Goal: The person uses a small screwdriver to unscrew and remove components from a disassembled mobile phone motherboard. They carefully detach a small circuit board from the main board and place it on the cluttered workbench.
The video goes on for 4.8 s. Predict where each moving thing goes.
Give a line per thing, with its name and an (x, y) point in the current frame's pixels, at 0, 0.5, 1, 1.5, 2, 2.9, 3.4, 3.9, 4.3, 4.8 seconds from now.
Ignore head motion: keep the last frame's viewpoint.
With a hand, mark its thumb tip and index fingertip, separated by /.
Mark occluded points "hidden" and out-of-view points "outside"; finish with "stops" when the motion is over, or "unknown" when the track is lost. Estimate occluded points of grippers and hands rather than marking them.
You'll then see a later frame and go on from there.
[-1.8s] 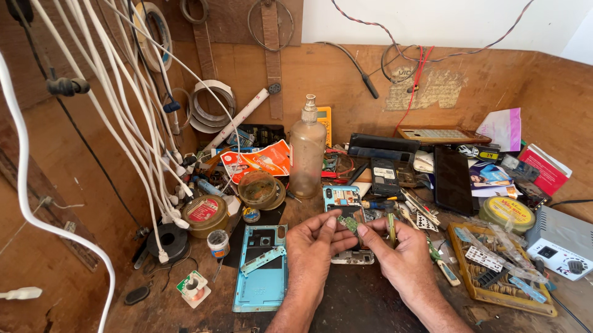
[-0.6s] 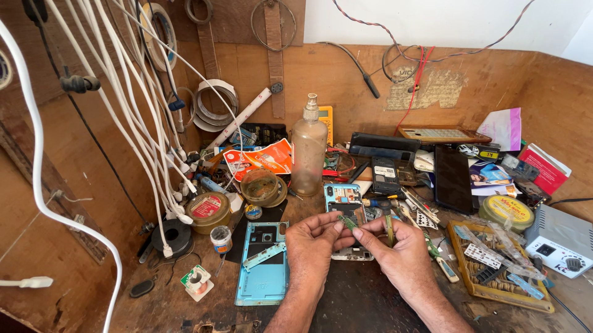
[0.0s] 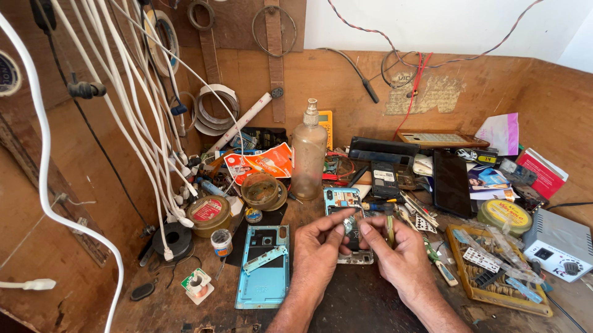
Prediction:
small green circuit board: (349, 224) (353, 232) (351, 233) (353, 233) (357, 234) (351, 224) stops
small yellow screwdriver with black cap: (390, 229) (390, 231) (391, 233) (392, 232) (396, 230) (392, 223) (392, 226) (392, 230) (382, 241) (380, 240)
left hand: (347, 229)/(353, 210) (347, 231)/(339, 206) (343, 230)/(340, 205) (343, 226)/(341, 204) (349, 234)/(344, 214) (344, 227)/(350, 222) (342, 227)/(348, 223) (340, 224)/(347, 214) (337, 220)/(346, 216) (335, 221)/(348, 215)
right hand: (367, 229)/(361, 228) (367, 230)/(358, 223) (366, 234)/(358, 226) (367, 232)/(360, 225) (371, 228)/(362, 218) (366, 231)/(365, 235) (364, 231)/(364, 235) (364, 236)/(366, 231) (360, 239)/(365, 221) (358, 239)/(370, 205)

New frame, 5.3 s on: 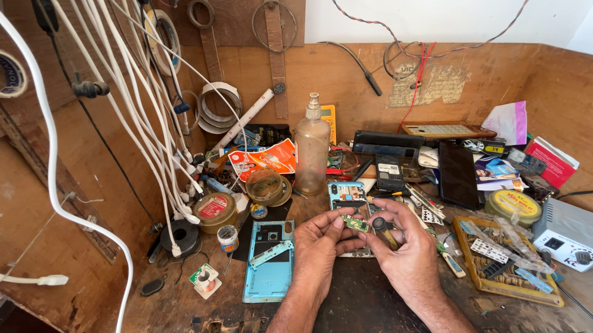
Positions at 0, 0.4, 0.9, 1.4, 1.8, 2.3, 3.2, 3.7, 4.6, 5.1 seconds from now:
small yellow screwdriver with black cap: (386, 235) (386, 236) (404, 222) (406, 222) (402, 223) stops
left hand: (342, 216)/(354, 211) (342, 216)/(354, 211) (345, 214)/(356, 220) (339, 210)/(357, 222) (343, 214)/(355, 222) (343, 214)/(356, 224) (342, 213)/(355, 224) (343, 213)/(354, 221) (346, 214)/(349, 224) (341, 215)/(338, 224)
right hand: (365, 234)/(376, 201) (365, 235)/(375, 205) (373, 225)/(370, 216) (373, 225)/(371, 218) (374, 225)/(372, 222) (372, 224)/(373, 223) (370, 227)/(371, 219) (371, 226)/(370, 217) (372, 226)/(373, 223) (376, 222)/(378, 217)

